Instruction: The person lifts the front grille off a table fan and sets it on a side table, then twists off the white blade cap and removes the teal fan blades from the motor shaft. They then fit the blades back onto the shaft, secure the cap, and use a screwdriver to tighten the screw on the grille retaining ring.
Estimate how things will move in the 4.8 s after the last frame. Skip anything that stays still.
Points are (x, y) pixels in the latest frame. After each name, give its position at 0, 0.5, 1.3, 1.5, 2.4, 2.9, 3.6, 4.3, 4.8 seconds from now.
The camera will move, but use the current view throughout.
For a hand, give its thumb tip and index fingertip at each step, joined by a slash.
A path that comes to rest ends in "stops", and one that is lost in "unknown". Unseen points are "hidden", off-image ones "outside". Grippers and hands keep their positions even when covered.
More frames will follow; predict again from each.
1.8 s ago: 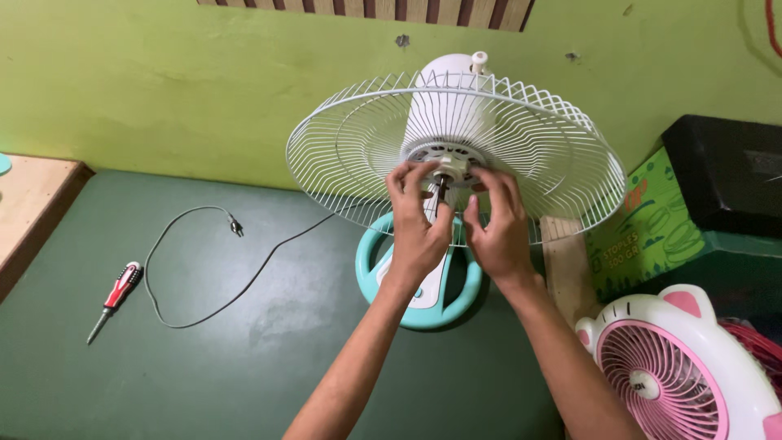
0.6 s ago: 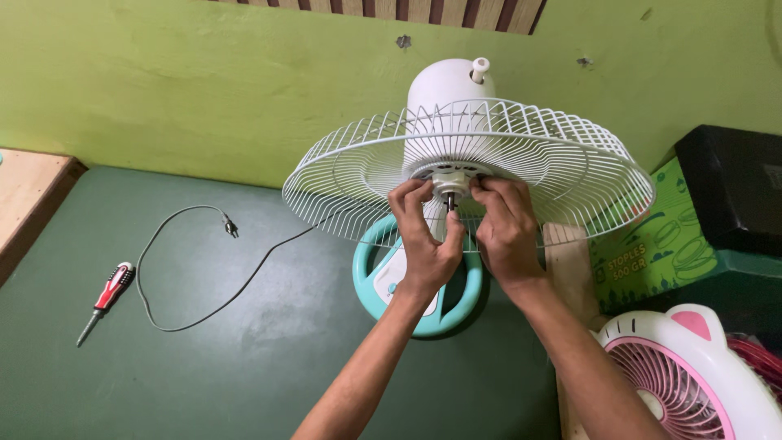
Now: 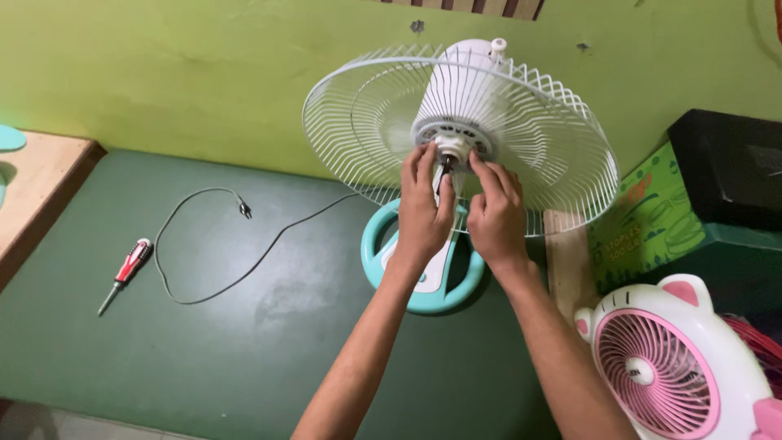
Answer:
teal fan blades: (6, 139) (6, 139) (6, 139) (6, 139) (6, 139) (6, 139) (6, 139) (6, 139) outside
white and teal table fan with rear grille: (452, 143) (498, 170) stops
left hand: (446, 177)/(431, 142) (416, 269)/(411, 249) (236, 392)/(223, 369) outside/(99, 427) outside outside outside outside outside
right hand: (486, 191)/(474, 157) (438, 261)/(430, 252) (278, 346)/(270, 344) (175, 379)/(174, 381) outside outside outside outside outside

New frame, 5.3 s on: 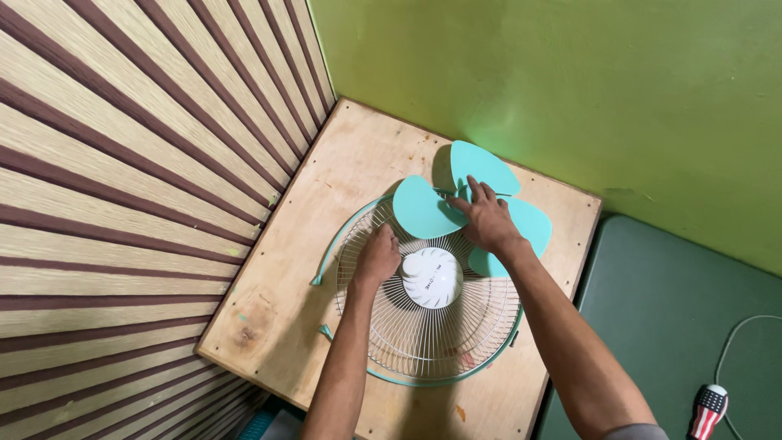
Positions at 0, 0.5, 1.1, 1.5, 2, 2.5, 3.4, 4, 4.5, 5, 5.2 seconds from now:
teal fan blades: (470, 205) (504, 190) (684, 329) outside outside outside outside outside outside outside outside
left hand: (394, 239)/(390, 240) (385, 236)/(390, 226) (600, 309)/(596, 304) outside outside outside outside outside outside outside outside
right hand: (468, 228)/(449, 198) (511, 221)/(490, 187) (766, 392)/(716, 373) outside outside outside outside outside outside outside outside

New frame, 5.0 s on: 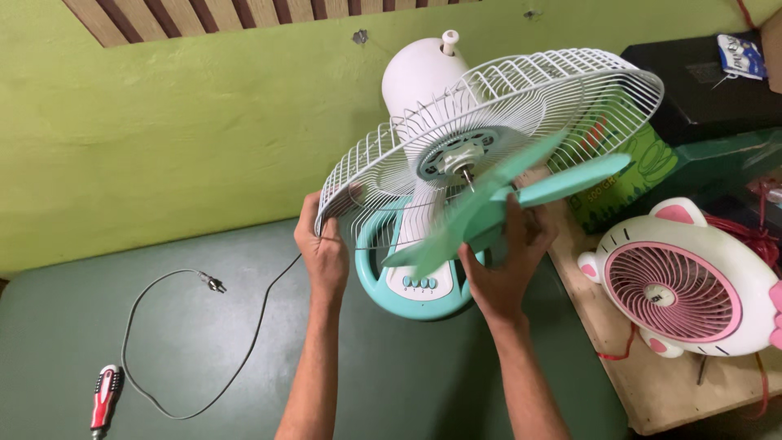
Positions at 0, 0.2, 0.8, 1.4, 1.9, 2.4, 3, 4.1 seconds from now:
teal fan blades: (491, 214) (485, 213) (470, 187) (462, 178) (477, 200) stops
white and teal table fan with rear grille: (457, 154) (454, 145) (439, 131) (435, 125) (448, 155) stops
left hand: (331, 216)/(339, 193) (329, 208)/(339, 185) (327, 194)/(337, 168) (322, 191)/(335, 167) (327, 233)/(309, 206) outside/(219, 408) outside outside
right hand: (460, 243)/(508, 204) (459, 234)/(488, 194) (441, 210)/(477, 166) (428, 194)/(482, 148) (430, 260)/(472, 231) (256, 397)/(255, 383) outside outside

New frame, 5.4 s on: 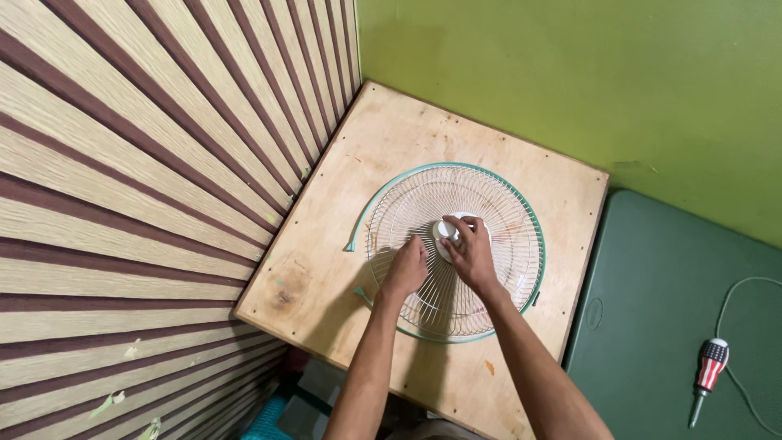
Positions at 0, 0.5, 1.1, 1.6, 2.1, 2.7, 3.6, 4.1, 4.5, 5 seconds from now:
white blade cap: (445, 230) (499, 230) (747, 363) outside outside outside outside outside outside outside
left hand: (423, 252)/(422, 251) (422, 244)/(418, 241) (654, 303)/(664, 311) outside outside outside outside outside outside outside
right hand: (442, 240)/(446, 217) (488, 238)/(503, 217) (715, 356)/(723, 342) outside outside outside outside outside outside outside

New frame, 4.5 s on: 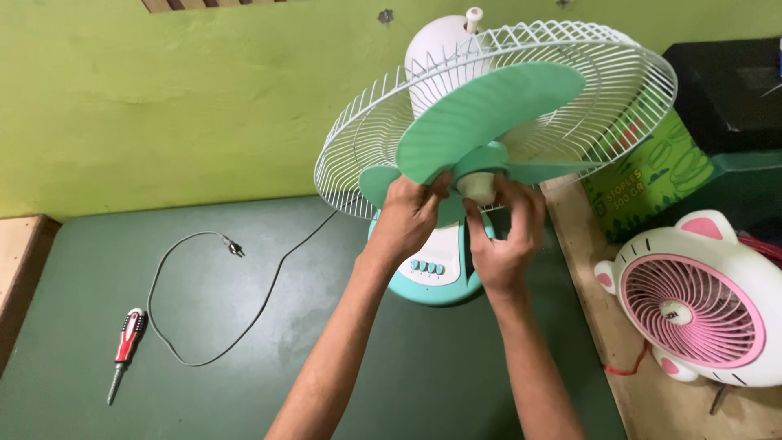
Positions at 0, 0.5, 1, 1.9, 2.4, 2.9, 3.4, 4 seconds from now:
right hand: (467, 199)/(495, 178) (464, 197)/(490, 180) (463, 199)/(495, 178) (476, 191)/(498, 179) (477, 193)/(488, 179) (460, 200)/(471, 186) (506, 183)/(469, 200) (519, 182)/(473, 200)

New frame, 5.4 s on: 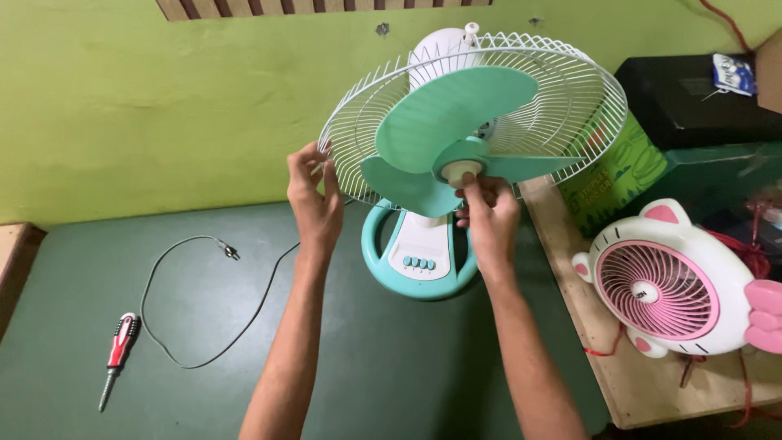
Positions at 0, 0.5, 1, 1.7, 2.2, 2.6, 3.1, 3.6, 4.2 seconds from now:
teal fan blades: (461, 156) (459, 157) (473, 164) (475, 168) (478, 167) stops
white blade cap: (462, 172) (460, 173) (472, 180) (472, 183) (478, 183) (479, 184) (474, 183) (477, 181) (478, 176)
white and teal table fan with rear grille: (455, 130) (450, 128) (455, 130) (463, 138) (468, 138) (472, 139) (470, 138) (468, 136) (466, 133)
left hand: (329, 161)/(322, 153) (328, 159)/(331, 142) (350, 172)/(339, 145) (349, 174)/(342, 154) (363, 184)/(345, 153) (384, 174)/(363, 160) (382, 172)/(362, 175) (381, 172)/(361, 170) (375, 180)/(346, 157)
right hand: (471, 178)/(475, 183) (441, 185)/(475, 167) (465, 182)/(483, 183) (475, 180)/(467, 193) (463, 184)/(477, 194) (463, 184)/(478, 189) (459, 191)/(483, 184) (490, 174)/(467, 191) (489, 190)/(475, 206)

